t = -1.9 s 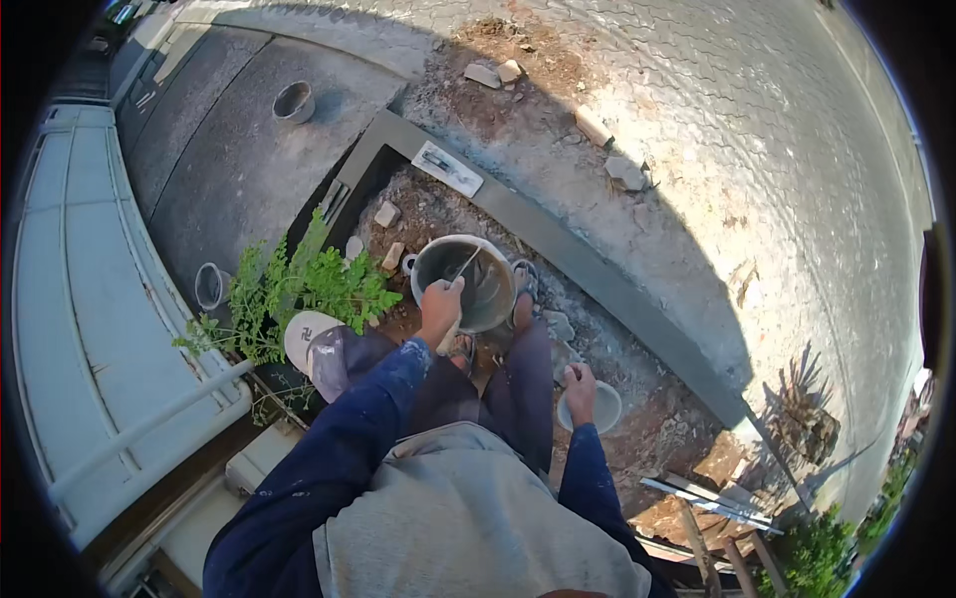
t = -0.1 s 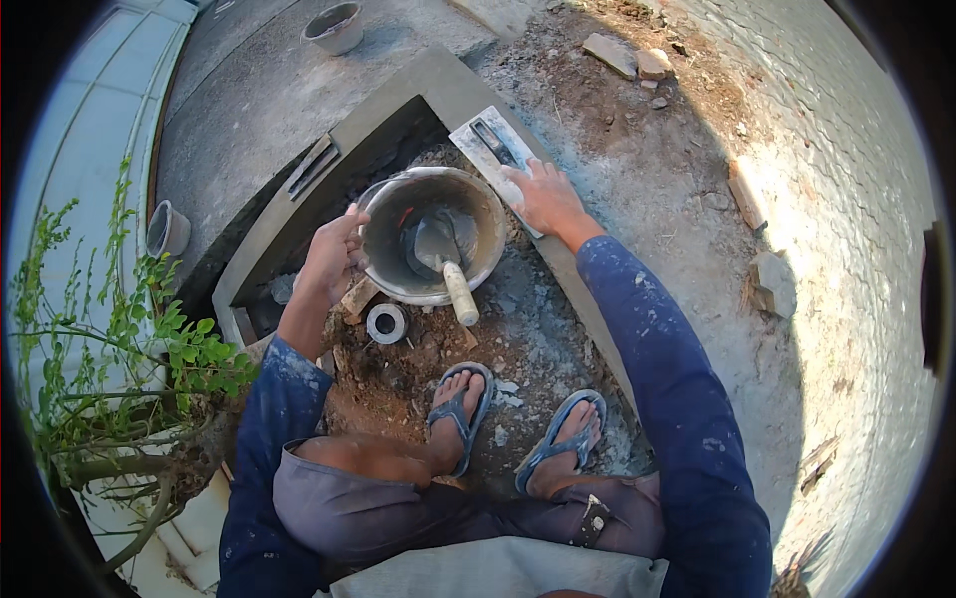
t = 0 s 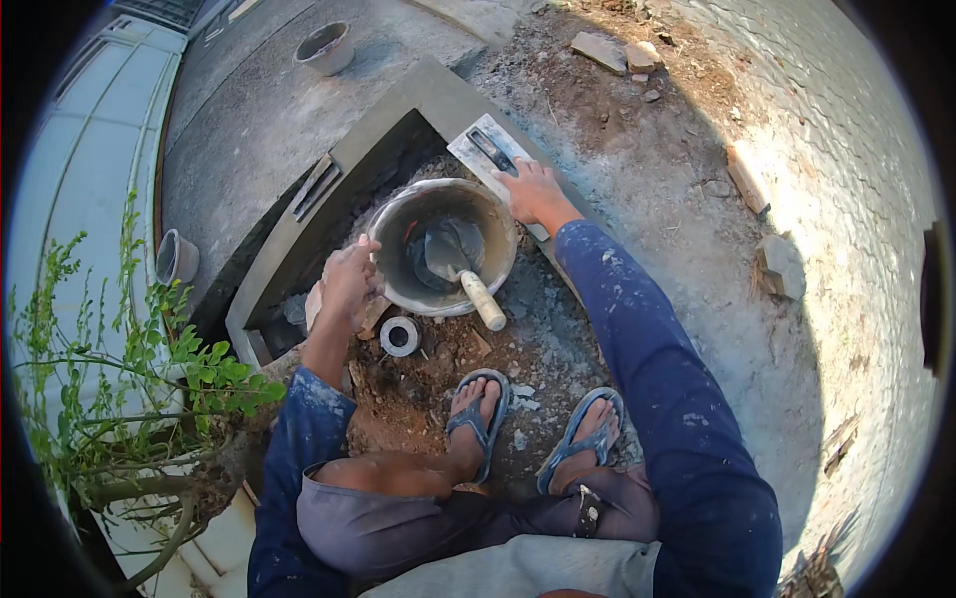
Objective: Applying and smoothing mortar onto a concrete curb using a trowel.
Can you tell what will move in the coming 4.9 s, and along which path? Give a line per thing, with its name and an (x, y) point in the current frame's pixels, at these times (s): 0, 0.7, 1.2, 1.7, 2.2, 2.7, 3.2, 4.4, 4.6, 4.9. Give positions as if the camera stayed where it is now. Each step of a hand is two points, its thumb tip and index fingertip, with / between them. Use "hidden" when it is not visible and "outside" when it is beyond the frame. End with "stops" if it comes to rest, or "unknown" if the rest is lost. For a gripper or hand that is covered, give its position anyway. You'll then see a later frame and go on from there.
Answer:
mortar bucket with wire handle: (442, 247) (430, 246) (427, 250) (435, 249) (434, 247) (426, 242) (429, 245) (435, 255) (412, 260) (395, 260)
pointed trowel with wooden handle: (460, 271) (450, 267) (450, 270) (451, 271) (448, 271) (438, 269) (444, 267) (444, 274) (436, 286) (431, 279)
rectangular plastering float with dark handle: (502, 166) (500, 165) (548, 200) (662, 453) (669, 508) hidden hidden hidden hidden hidden
left hand: (363, 236)/(379, 247) (354, 266)/(366, 272) (363, 270)/(369, 277) (347, 249)/(349, 261) (348, 235)/(345, 253) (334, 233)/(335, 244) (339, 245)/(342, 257) (375, 265)/(372, 278) (353, 254)/(352, 258) (341, 266)/(340, 263)
right hand: (513, 199)/(499, 169) (497, 184)/(502, 161) (543, 183)/(555, 162) (652, 475)/(666, 461) (577, 522)/(581, 513) (556, 537)/(561, 529) (611, 516)/(617, 515) (469, 320)/(484, 288) (469, 316)/(487, 296) (528, 269)/(552, 245)

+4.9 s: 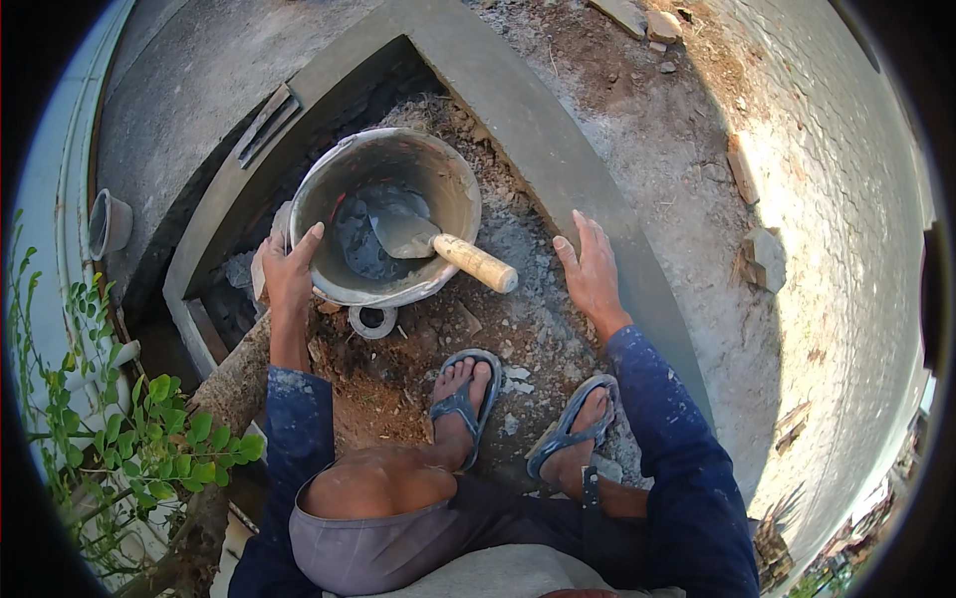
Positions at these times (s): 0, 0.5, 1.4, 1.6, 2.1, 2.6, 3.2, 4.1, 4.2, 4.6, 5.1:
mortar bucket with wire handle: (385, 217) (387, 221) (387, 229) (394, 235) (386, 244) (389, 245) (377, 235) (347, 202) (345, 198) stops
pointed trowel with wooden handle: (430, 242) (431, 246) (432, 255) (437, 259) (426, 265) (430, 267) (420, 260) (382, 221) (376, 217) (373, 212) (371, 208)
left hand: (316, 224)/(311, 219) (316, 231)/(311, 223) (318, 243)/(316, 234) (323, 260)/(320, 253) (322, 269)/(320, 266) (317, 269)/(317, 267) (306, 254)/(307, 247) (288, 228)/(291, 223) (289, 223)/(291, 220) (289, 226)/(285, 223) (284, 219)/(284, 221)
right hand: (556, 240)/(577, 213) (512, 224)/(535, 174) (490, 144)/(502, 104) (459, 109)/(483, 68) (399, 91)/(404, 55) (440, 110)/(447, 67) (554, 287)/(569, 233) (658, 407)/(690, 394) (641, 396)/(674, 382) (685, 471)/(692, 487) (663, 472)/(673, 487)

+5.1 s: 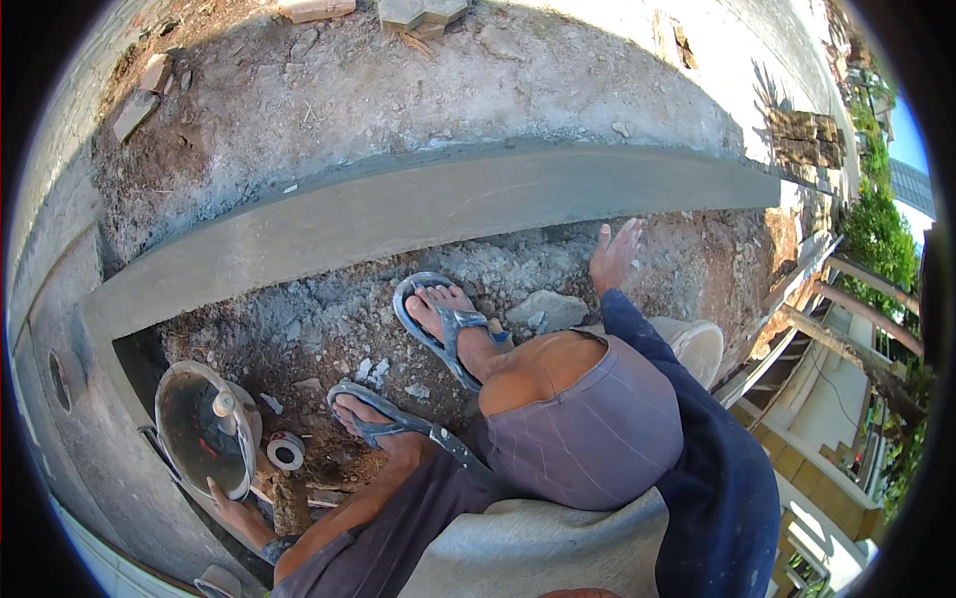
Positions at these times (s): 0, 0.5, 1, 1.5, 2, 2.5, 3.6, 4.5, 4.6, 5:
mortar bucket with wire handle: (208, 431) (210, 426) (214, 431) (220, 427) (219, 423) (220, 420) (227, 415) (229, 436) stops
pointed trowel with wooden handle: (224, 410) (229, 407) (232, 411) (237, 400) (238, 398) (242, 397) (265, 340) (266, 334) (272, 338) (295, 374)
left hand: (210, 481)/(218, 475) (211, 480)/(221, 474) (214, 482)/(221, 476) (221, 480)/(222, 473) (223, 478)/(224, 471) (219, 470)/(219, 464) (205, 465)/(220, 457) (203, 452)/(217, 458) (201, 451)/(216, 455) (199, 429)/(214, 443)
right hand: (603, 229)/(632, 222) (621, 219)/(652, 217) (584, 209)/(611, 190) (392, 304)/(362, 257) (318, 296)/(290, 253) (275, 346)/(244, 323) (299, 298)/(282, 302) (276, 285)/(270, 284) (285, 294)/(281, 292) (314, 343)/(311, 338)

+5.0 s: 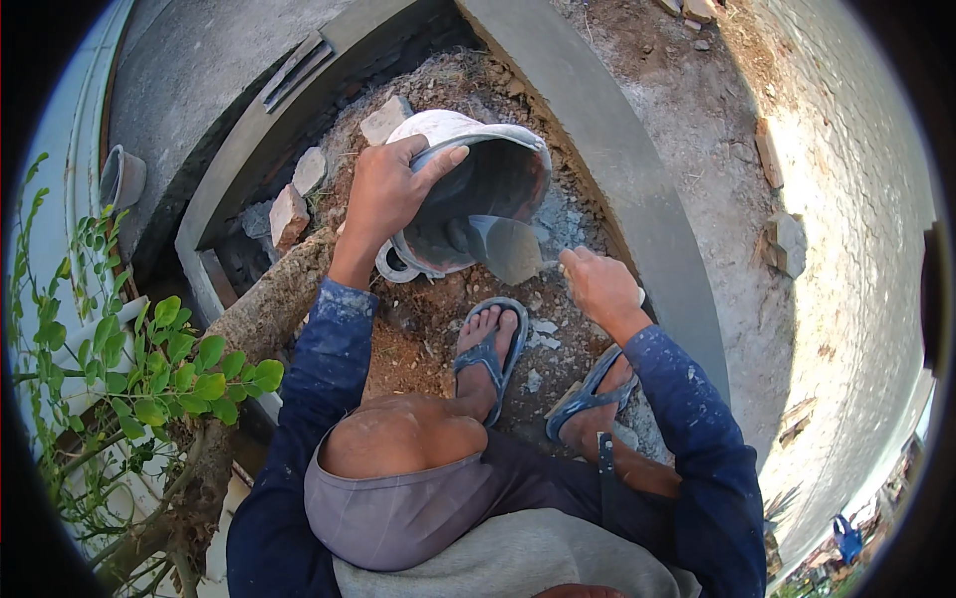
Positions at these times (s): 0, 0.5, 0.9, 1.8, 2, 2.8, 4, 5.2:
mortar bucket with wire handle: (466, 191) (430, 185) (373, 233) (379, 243) (391, 239) stops
pointed trowel with wooden handle: (518, 253) (514, 231) (516, 108) (513, 104) (505, 65) (496, 64) (488, 62) outside
left hand: (461, 152)/(421, 167) (347, 173)/(350, 208) (276, 266)/(296, 254) (293, 293)/(313, 291) (300, 290)/(321, 288) (303, 300)/(320, 293) (308, 307)/(327, 304) (315, 302)/(326, 288)
right hand: (572, 272)/(572, 266) (553, 269)/(553, 245) (523, 167)/(533, 152) (497, 131)/(507, 137) (485, 101)/(500, 100) (478, 96)/(492, 97) (469, 93)/(482, 98) outside

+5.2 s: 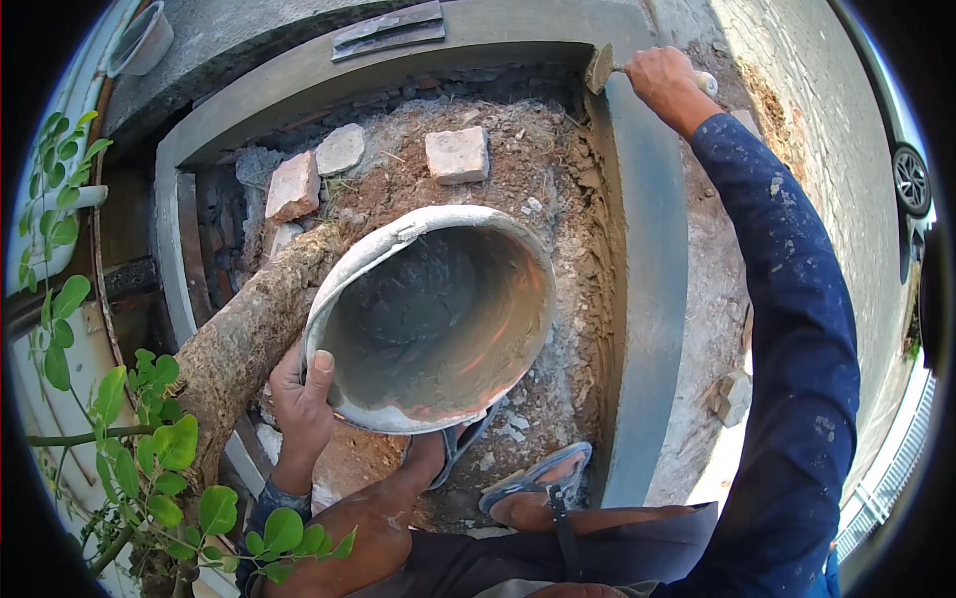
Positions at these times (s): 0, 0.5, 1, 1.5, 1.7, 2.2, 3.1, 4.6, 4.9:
mortar bucket with wire handle: (430, 318) (430, 320) (431, 319) (430, 321) (430, 320) (431, 319) (431, 319) (508, 365) (501, 371)
pointed trowel with wooden handle: (603, 69) (599, 64) (600, 63) (601, 60) (597, 71) (601, 78) (631, 166) (569, 408) (577, 427)
left hand: (323, 354)/(330, 328) (326, 357)/(333, 332) (326, 354)/(333, 329) (326, 358)/(332, 333) (325, 357)/(332, 331) (325, 355)/(334, 329) (312, 351)/(338, 357) (464, 327)/(441, 347) (448, 334)/(433, 355)
right hand: (639, 76)/(640, 79) (629, 54)/(636, 61) (630, 56)/(637, 61) (635, 49)/(641, 55) (633, 61)/(633, 64) (638, 75)/(640, 78) (701, 196)/(699, 193) (614, 450)/(623, 442) (637, 474)/(647, 475)

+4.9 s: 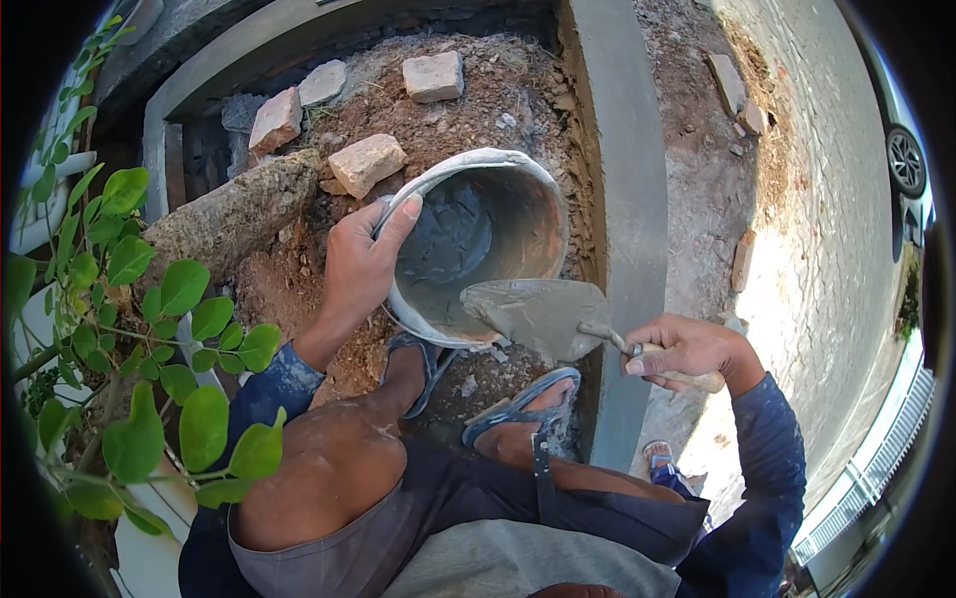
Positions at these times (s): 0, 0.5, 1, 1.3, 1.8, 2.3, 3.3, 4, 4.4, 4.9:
mortar bucket with wire handle: (472, 248) (456, 267) (452, 264) (461, 263) (464, 261) (454, 265) (462, 264) (464, 260) (480, 264) (481, 260)
pointed trowel with wooden handle: (559, 318) (606, 51) (598, 109) (583, 44) (583, 50) (600, 137) (603, 90) (636, 227) (535, 253) (503, 304)
left hand: (415, 203)/(402, 236) (399, 252)/(381, 284) (399, 261)/(379, 292) (406, 260)/(397, 275) (412, 259)/(396, 286) (402, 256)/(385, 286) (405, 246)/(397, 270) (400, 219)/(397, 255) (434, 224)/(414, 260) (435, 215)/(417, 252)
right hand: (630, 373)/(642, 377) (661, 83)/(670, 80) (640, 112)/(646, 114) (629, 47)/(633, 51) (630, 51)/(633, 57) (658, 147)/(661, 147) (654, 104)/(659, 104) (697, 305)/(695, 286) (574, 310)/(575, 303) (552, 361)/(548, 355)

